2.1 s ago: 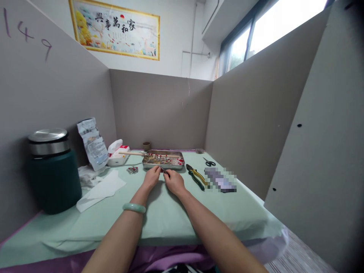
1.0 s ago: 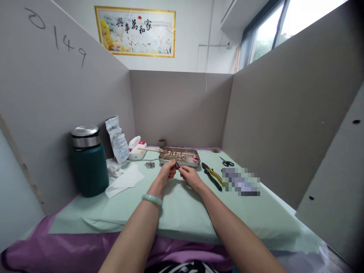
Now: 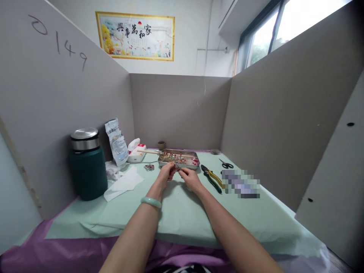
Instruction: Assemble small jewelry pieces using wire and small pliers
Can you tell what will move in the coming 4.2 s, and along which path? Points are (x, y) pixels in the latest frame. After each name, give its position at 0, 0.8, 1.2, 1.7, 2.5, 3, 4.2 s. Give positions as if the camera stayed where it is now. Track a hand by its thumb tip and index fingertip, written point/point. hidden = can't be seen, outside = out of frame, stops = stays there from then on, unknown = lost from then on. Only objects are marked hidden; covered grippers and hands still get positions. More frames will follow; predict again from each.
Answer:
left hand: (175, 166)/(175, 169) (176, 164)/(176, 168) (176, 165)/(175, 170) (175, 168)/(177, 173) (175, 166)/(177, 168) (177, 167)/(178, 168) (178, 166)/(179, 162)

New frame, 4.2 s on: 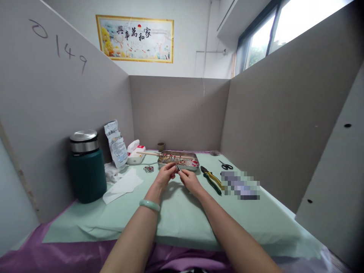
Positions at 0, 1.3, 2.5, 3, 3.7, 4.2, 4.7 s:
small black-handled pliers: (180, 171) (184, 180) (184, 180) (180, 172) stops
left hand: (177, 167)/(179, 163) (178, 167)/(177, 168) stops

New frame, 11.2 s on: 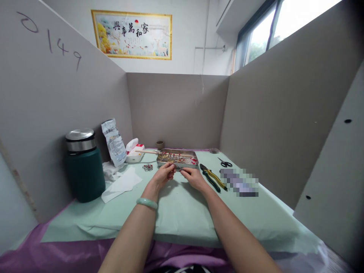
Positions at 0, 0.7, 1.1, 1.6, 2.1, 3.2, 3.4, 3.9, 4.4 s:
small black-handled pliers: (182, 170) (182, 169) (182, 170) (182, 171) (181, 170) (185, 177) (186, 178) (183, 176) (180, 170)
left hand: (176, 165)/(175, 167) (178, 167)/(176, 169) (178, 168)/(176, 170) (180, 169)/(178, 171) (179, 168)/(178, 173) (179, 171)/(179, 174) (179, 171)/(179, 174) (178, 167)/(176, 172) (176, 166)/(177, 170)

